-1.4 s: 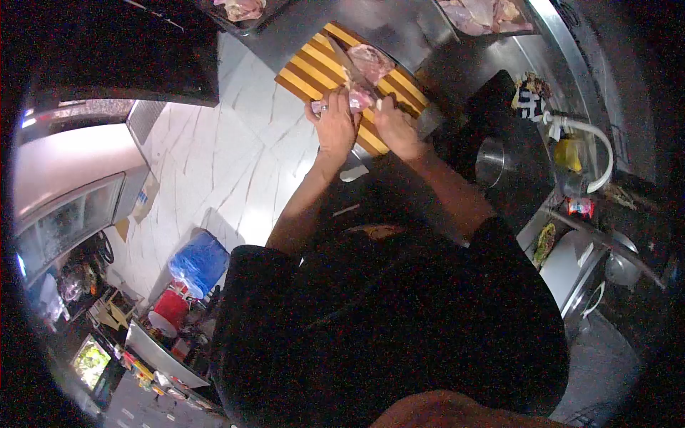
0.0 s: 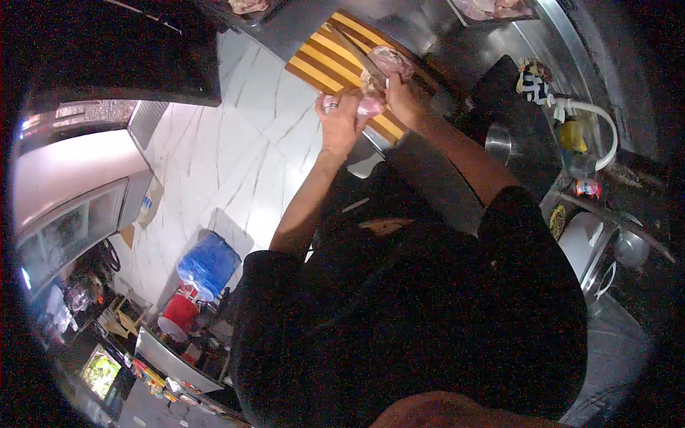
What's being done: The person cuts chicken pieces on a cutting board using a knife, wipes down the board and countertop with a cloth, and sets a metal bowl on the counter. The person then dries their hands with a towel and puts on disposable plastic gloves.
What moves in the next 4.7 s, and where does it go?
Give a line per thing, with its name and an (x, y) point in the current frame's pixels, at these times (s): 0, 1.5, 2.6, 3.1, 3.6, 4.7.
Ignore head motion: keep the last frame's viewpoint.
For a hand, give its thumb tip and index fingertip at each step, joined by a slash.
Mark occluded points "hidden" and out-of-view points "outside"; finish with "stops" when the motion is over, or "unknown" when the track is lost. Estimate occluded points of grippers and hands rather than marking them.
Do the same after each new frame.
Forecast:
long white-handled knife: (369, 66) (424, 135) (354, 63) (435, 111) (415, 111) (375, 73)
raw chicken drumstick: (360, 104) (344, 71) (345, 79) (358, 74) stops
left hand: (368, 115)/(361, 94) (348, 74)/(339, 65) (356, 92)/(341, 92) (349, 78)/(362, 87) (356, 86)/(357, 98) (366, 92)/(355, 92)
right hand: (386, 83)/(392, 76) (437, 172)/(445, 164) (366, 89)/(372, 75) (450, 153)/(456, 152) (434, 153)/(441, 149) (392, 103)/(398, 87)

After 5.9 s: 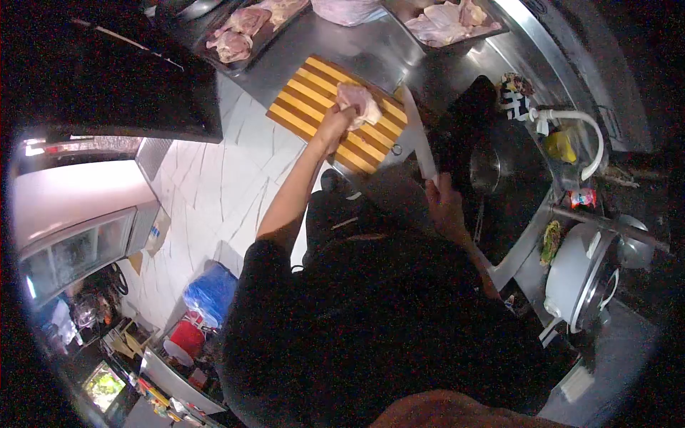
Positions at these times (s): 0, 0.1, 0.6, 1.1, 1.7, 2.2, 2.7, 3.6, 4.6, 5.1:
long white-handled knife: (422, 148) (412, 149) (377, 142) (385, 146) (360, 91) (380, 138) (423, 167) (405, 144) (411, 149) (432, 151)
raw chicken thigh: (359, 104) (349, 109) (355, 106) (356, 107) (354, 107) (356, 111) (345, 100) hidden hidden hidden
raw chicken leg with pale drumstick: (230, 46) (230, 46) (230, 46) (230, 46) (230, 46) (230, 46) (230, 46) (228, 41) (236, 29) (350, 110)
left hand: (354, 106)/(358, 106) (346, 104)/(355, 103) (350, 106)/(353, 107) (357, 112)/(356, 107) (358, 115)/(352, 107) (354, 117)/(354, 114) (340, 109)/(343, 102) (245, 41)/(226, 39) (221, 24)/(236, 19) (339, 111)/(354, 98)
right hand: (429, 182)/(436, 177) (421, 182)/(428, 177) (392, 176)/(402, 173) (398, 181)/(407, 177) (369, 114)/(377, 115) (396, 177)/(404, 170) (433, 208)/(440, 199) (409, 187)/(416, 173) (421, 190)/(415, 185) (432, 183)/(444, 179)

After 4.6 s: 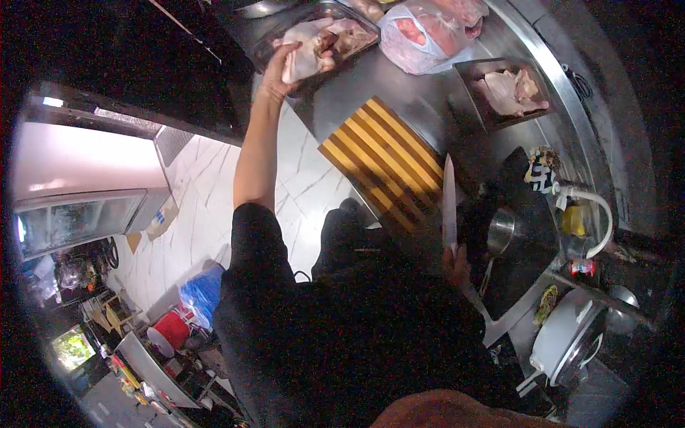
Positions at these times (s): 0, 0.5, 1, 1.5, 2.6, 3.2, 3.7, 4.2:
long white-handled knife: (449, 214) (470, 225) (450, 222) (421, 218) (403, 170) (421, 210) (411, 178) (410, 171)
raw chicken leg with pale drumstick: (306, 50) (410, 178) (410, 172) (405, 174) (401, 175) (402, 173) (400, 168) (399, 177)
left hand: (295, 43)/(310, 41) (398, 170)/(416, 163) (401, 185)/(385, 165) (392, 189)/(381, 168) (390, 187)/(380, 170) (400, 186)/(378, 173) (395, 184)/(383, 177) (394, 180)/(397, 184)
right hand: (450, 252)/(447, 249) (464, 251)/(473, 247) (451, 253)/(457, 248) (429, 249)/(432, 242) (410, 197)/(419, 191) (433, 246)/(439, 242) (422, 209)/(429, 204) (422, 199)/(431, 196)

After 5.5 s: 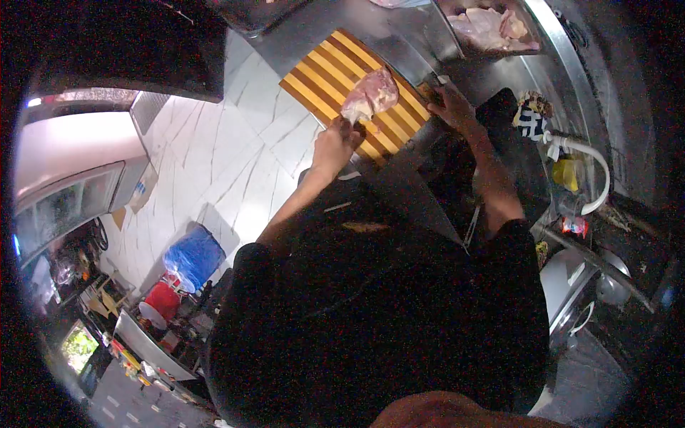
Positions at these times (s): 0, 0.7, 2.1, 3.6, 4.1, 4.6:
long white-handled knife: (428, 64) (428, 64) (435, 64) (375, 113) (383, 123) (377, 117)
wooden-handled cleaver: (413, 77) (385, 91) (421, 79) stops
raw chicken leg with pale drumstick: (366, 98) (356, 109) (362, 107) (351, 112) (354, 118) (349, 134)
left hand: (358, 134)/(346, 126) (354, 137)/(348, 139) (351, 129)/(326, 107) (348, 133)/(331, 110) (349, 140)/(334, 118) (341, 154)/(331, 145)
right hand: (431, 105)/(437, 89) (413, 145)/(416, 133) (451, 91)/(453, 80) (393, 144)/(400, 137) (393, 157)/(403, 140) (390, 149)/(402, 139)

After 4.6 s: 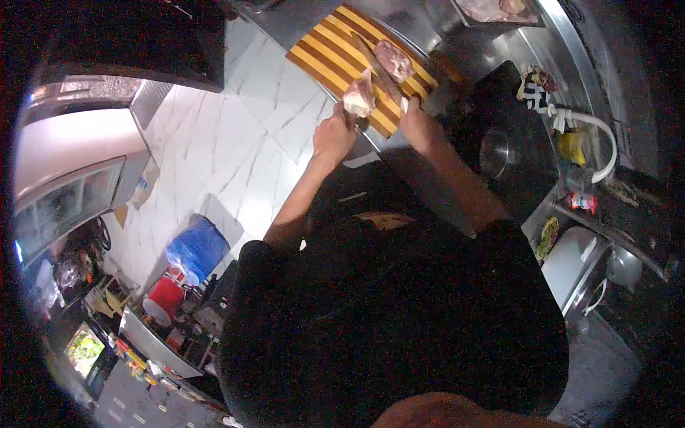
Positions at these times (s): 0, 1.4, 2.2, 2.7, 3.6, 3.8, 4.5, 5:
long white-handled knife: (386, 81) (385, 102) (363, 66) (428, 89) (359, 46) (383, 73) (479, 131) (465, 112)
raw chicken leg with pale drumstick: (359, 97) (358, 75) (354, 77) (362, 68) (357, 68) (358, 69) (404, 8) (478, 3)
left hand: (351, 117)/(340, 109) (362, 96)/(351, 94) (366, 99)/(353, 95) (358, 79)/(361, 88) (356, 88)/(346, 85) (359, 87)/(345, 83) (429, 14)/(418, 11) (396, 43)/(386, 36)
right hand: (400, 114)/(412, 104) (397, 137)/(406, 134) (381, 98)/(391, 89) (436, 132)/(448, 127) (376, 69)/(385, 52) (396, 115)/(407, 101) (472, 170)/(487, 163) (462, 160)/(470, 158)

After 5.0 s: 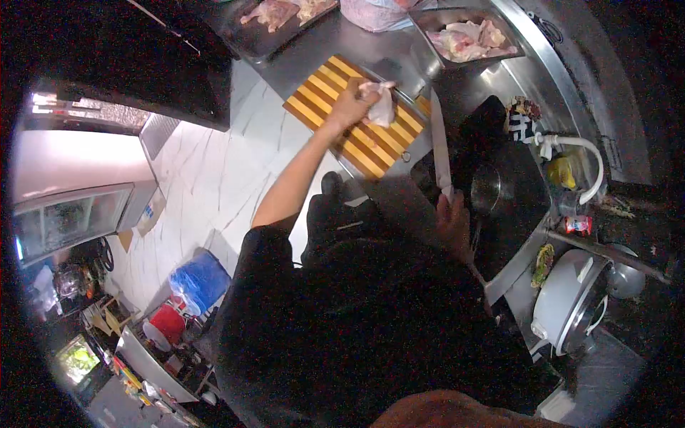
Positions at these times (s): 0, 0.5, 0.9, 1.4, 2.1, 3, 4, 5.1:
long white-handled knife: (441, 155) (393, 146) (387, 140) (367, 102) (435, 170) (403, 103) (419, 121) (416, 143)
raw chicken thigh: (378, 103) (366, 114) (364, 113) (366, 115) (365, 101) (470, 34) stops
raw chicken leg quarter: (273, 13) (273, 13) (273, 13) (273, 13) (273, 13) (278, 16) outside (380, 91)
left hand: (378, 94)/(369, 86) (360, 110)/(358, 104) (361, 107)/(355, 106) (358, 108)/(352, 106) (354, 99)/(358, 99) (281, 12)/outside outside (366, 105)/(353, 80)
right hand: (443, 200)/(451, 197) (407, 182)/(415, 177) (398, 179)/(407, 175) (379, 130)/(389, 121) (441, 212)/(450, 202) (410, 132)/(425, 123) (426, 167)/(439, 159) (419, 185)/(425, 176)

